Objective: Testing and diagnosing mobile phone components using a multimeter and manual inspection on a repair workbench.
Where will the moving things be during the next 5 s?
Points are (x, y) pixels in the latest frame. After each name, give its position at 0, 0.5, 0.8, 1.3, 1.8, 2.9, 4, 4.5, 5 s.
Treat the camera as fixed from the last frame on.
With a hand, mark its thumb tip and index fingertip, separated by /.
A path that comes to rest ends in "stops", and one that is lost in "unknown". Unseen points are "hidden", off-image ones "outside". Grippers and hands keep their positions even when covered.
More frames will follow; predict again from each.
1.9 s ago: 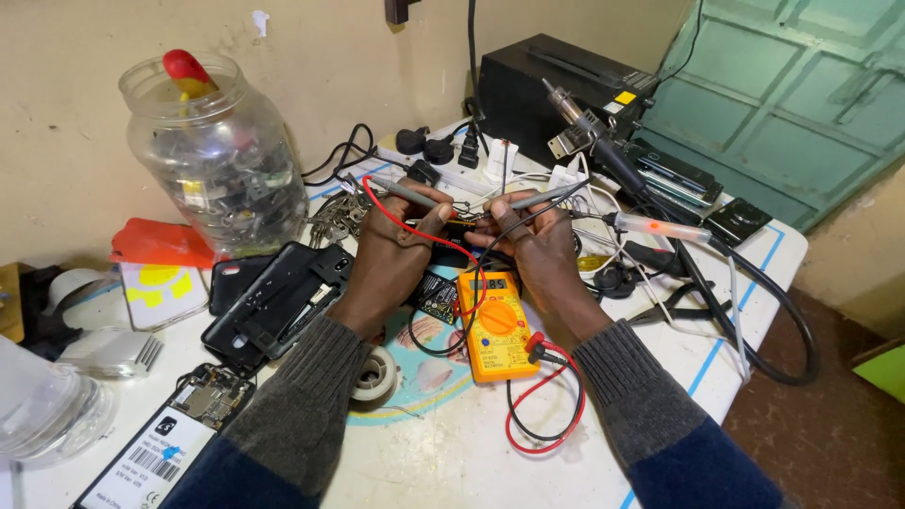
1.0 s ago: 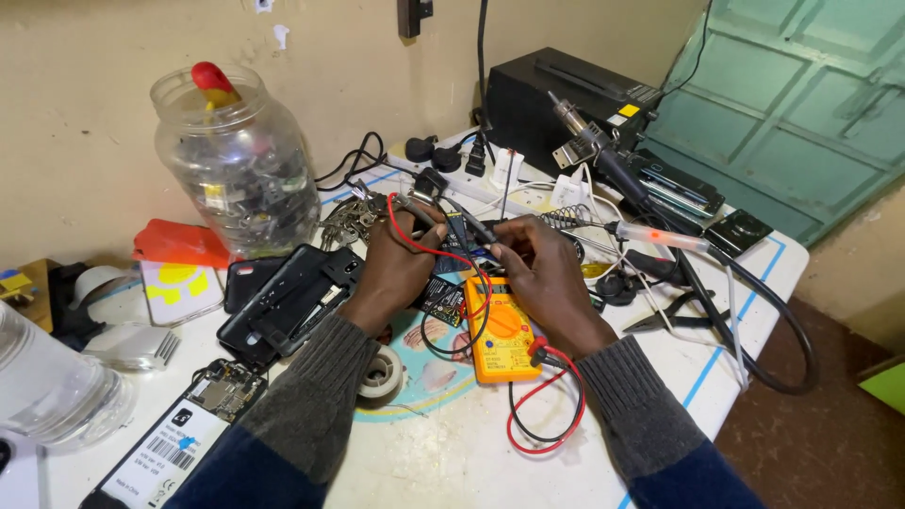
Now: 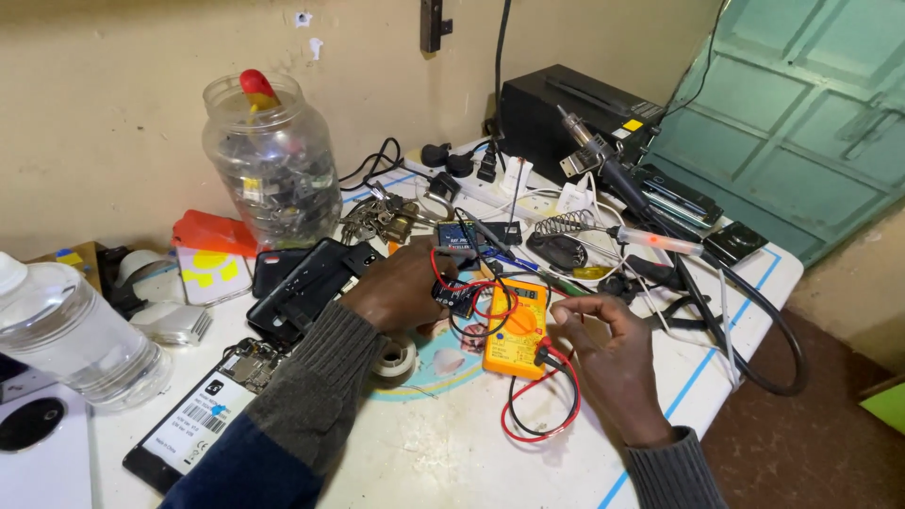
black phone battery with small print: (455, 297) (411, 283) (425, 280) (515, 348) (422, 315) (437, 330) hidden hidden hidden
Ray Pro Excellent phone battery: (457, 240) (457, 240) (457, 240) (457, 240) (457, 240) (467, 229) (504, 292) (466, 333) (462, 325)
opened smartphone with exposed board: (205, 414) (205, 414) (205, 414) (205, 414) (205, 414) (255, 372) (390, 328) (426, 318) (441, 322)
left hand: (436, 318)/(452, 282) (405, 275)/(402, 276) (426, 273)/(419, 288) (520, 362)/(501, 367) (433, 332)/(425, 279) (264, 398)/(229, 368) (359, 283)/(346, 264) (382, 272)/(386, 208) (426, 306)/(410, 216)
right hand: (558, 312)/(556, 312) (570, 327)/(571, 323) (542, 348)/(541, 333) (537, 370)/(537, 364) (537, 362)/(529, 356) (455, 246)/(469, 232) (523, 307)/(507, 262) (453, 361)/(458, 312) (448, 369)/(465, 314)

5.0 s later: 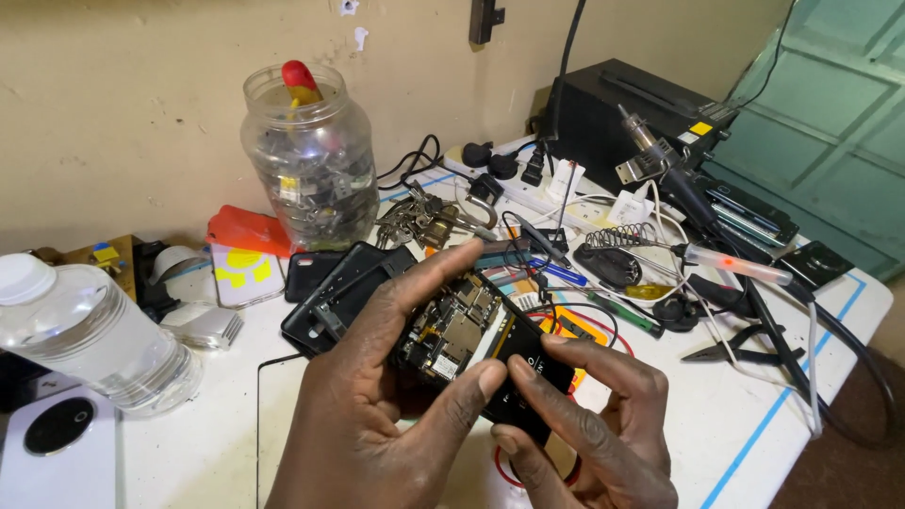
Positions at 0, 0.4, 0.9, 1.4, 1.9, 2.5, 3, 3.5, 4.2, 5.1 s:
red-lead multimeter probe: (491, 282) (491, 282) (491, 282) (491, 282) (491, 282) (491, 282) (491, 282) (491, 282) (491, 282) (493, 234)
Ray Pro Excellent phone battery: (526, 370) (507, 364) (516, 366) (522, 369) (517, 370) (508, 381) (485, 385) (447, 403) (463, 462) (459, 453)
opened smartphone with exposed board: (488, 349) (473, 346) (481, 347) (485, 350) (484, 350) (484, 358) (468, 363) (449, 385) (469, 446) (468, 436)
soldering iron with glowing clear handle: (728, 263) (728, 263) (728, 263) (728, 263) (728, 263) (728, 263) (728, 263) (728, 263) (728, 263) (708, 307)
left hand: (496, 359)/(479, 246) (467, 344)/(432, 238) (471, 349)/(443, 240) (480, 356)/(465, 243) (479, 354)/(462, 243) (498, 375)/(477, 249) (515, 390)/(497, 315) (468, 355)/(468, 353) (480, 457)/(436, 420) (508, 284)/(503, 296)
right hand: (507, 420)/(529, 357) (569, 394)/(562, 333) (574, 393)/(569, 337) (573, 391)/(577, 343) (571, 393)/(574, 348) (549, 408)/(563, 354) (532, 410)/(525, 363) (599, 341)/(589, 335) (703, 293)/(703, 294) (666, 283)/(691, 293)

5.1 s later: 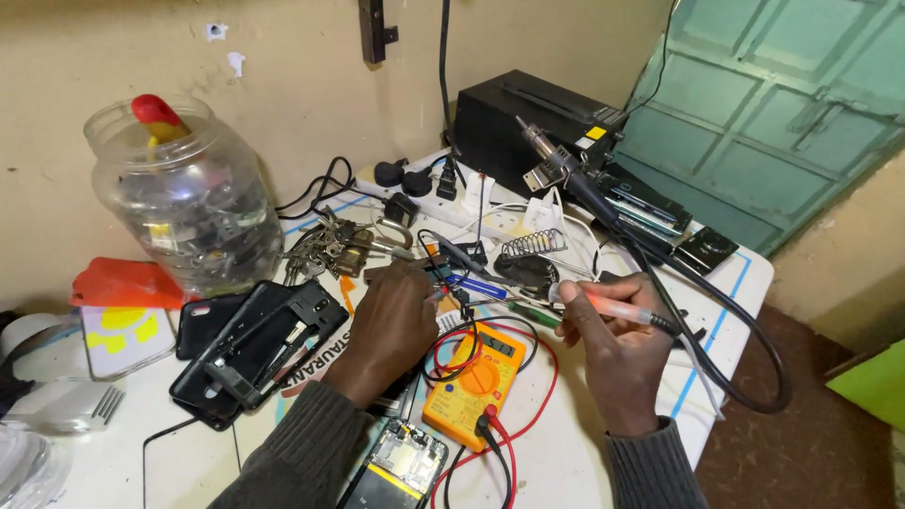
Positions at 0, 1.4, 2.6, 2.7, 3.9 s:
red-lead multimeter probe: (402, 256) (409, 261) (406, 262) (406, 262) (341, 322)
soldering iron with glowing clear handle: (608, 305) (569, 316) (558, 322) (558, 322) (598, 310)
left hand: (425, 304)/(420, 317) (441, 281)/(443, 268) (432, 280)/(430, 269) (433, 280)/(431, 269) (445, 268)/(449, 263)
right hand: (564, 289)/(587, 296) (540, 305)/(535, 289) (525, 312)/(530, 293) (524, 313)/(527, 292) (564, 285)/(573, 272)

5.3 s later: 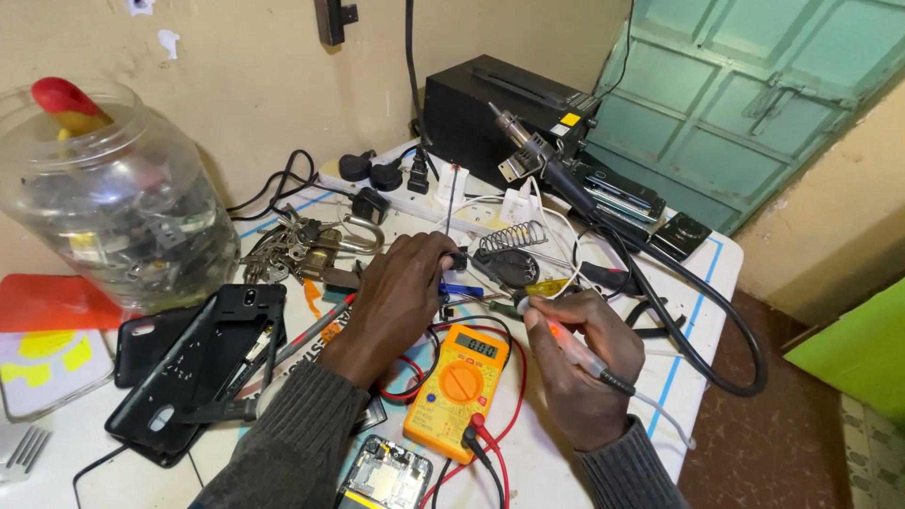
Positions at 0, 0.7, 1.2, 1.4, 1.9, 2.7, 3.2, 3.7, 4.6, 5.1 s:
black-lead multimeter probe: (452, 256) (450, 253) (447, 254) (447, 254) (444, 255) (417, 246) (398, 240) (330, 209) (326, 213) (344, 231)
soldering iron with glowing clear handle: (564, 341) (564, 343) (547, 347) (544, 347) (536, 352) (550, 354) (626, 292) (661, 241) (662, 212) (605, 228)
left hand: (438, 261)/(449, 260) (438, 263)/(441, 251) (433, 262)/(440, 255) (433, 264)/(439, 255) (426, 269)/(436, 255) (434, 245)/(422, 282) (417, 250)/(422, 219) (322, 191)/(341, 158) (334, 201)/(346, 193) (361, 230)/(374, 221)
right hand: (534, 308)/(537, 309) (533, 309)/(536, 309) (517, 315)/(526, 327) (512, 321)/(522, 329) (506, 325)/(513, 329) (523, 320)/(532, 330) (594, 269)/(613, 262) (640, 204)/(629, 238) (656, 170)/(638, 206) (578, 216)/(579, 230)

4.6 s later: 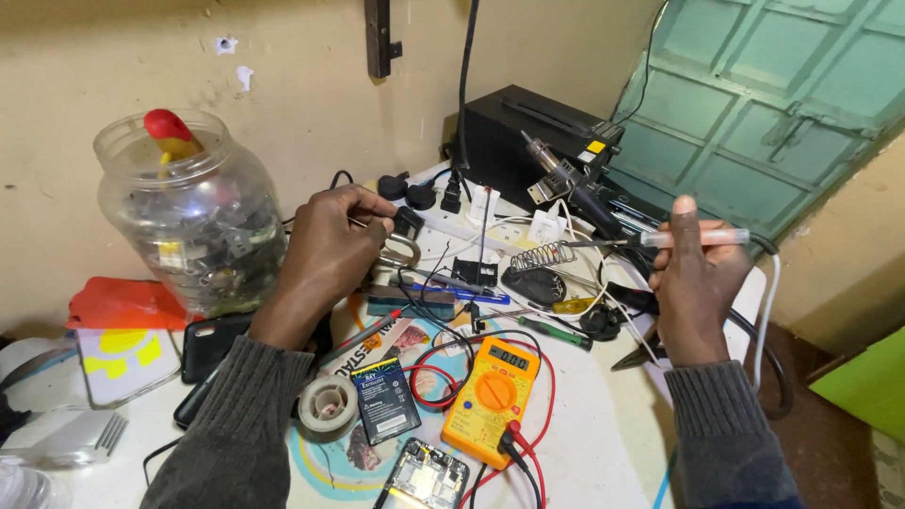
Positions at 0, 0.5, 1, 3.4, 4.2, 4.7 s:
yellow digital multimeter: (491, 400) (491, 400) (491, 400) (491, 400) (447, 337) (438, 331)
red-lead multimeter probe: (362, 335) (362, 335) (362, 335) (443, 285) (358, 448) (343, 434)
black-lead multimeter probe: (379, 232) (396, 248) (353, 203) hidden (488, 373) (549, 355)
soldering iron with glowing clear handle: (690, 238) (635, 251) (623, 269) stops
left hand: (385, 221)/(396, 214) (410, 248)/(421, 240) (341, 208)/(350, 200) (452, 316)/(453, 285) (390, 440)/(415, 413) (374, 427)/(403, 433)
right hand: (684, 198)/(667, 231) (609, 239)/(608, 252) (474, 277)/(471, 270) outside (481, 390)/(467, 358) (563, 381)/(543, 328)

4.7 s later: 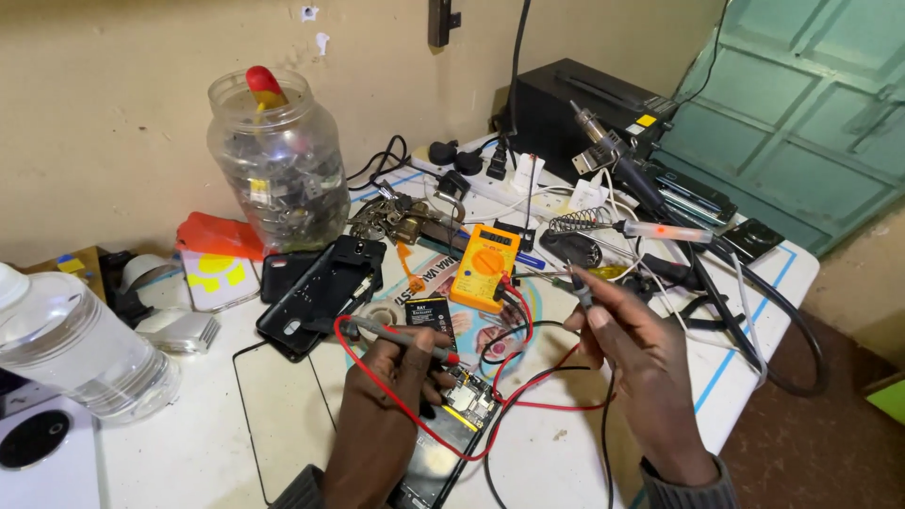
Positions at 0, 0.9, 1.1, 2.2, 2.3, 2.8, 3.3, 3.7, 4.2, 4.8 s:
red-lead multimeter probe: (400, 338) (406, 372) (403, 364) (571, 368) (559, 395) (540, 410) (540, 405) (540, 375) (539, 375) (537, 382)
black-lead multimeter probe: (583, 293) (536, 376) (539, 374) (335, 384) (324, 370) (351, 353) (394, 337) (396, 336) (409, 347) (415, 343)
left hand: (426, 333)/(449, 345) (442, 374)/(447, 386) (446, 371)/(449, 379) (382, 329)/(398, 320) (381, 331)/(395, 324) (416, 348)/(405, 334) (440, 365)/(430, 350) (440, 365)/(431, 358) (447, 366)/(450, 346) (439, 387)/(465, 361)
right hand: (594, 314)/(580, 270) (501, 386)/(491, 378) (509, 381)/(492, 372) (529, 378)/(535, 358) (506, 397)/(513, 388) (493, 407)/(498, 403) (498, 402)/(500, 399) (511, 387)/(495, 383) (509, 386)/(506, 389) (505, 393)/(494, 398)

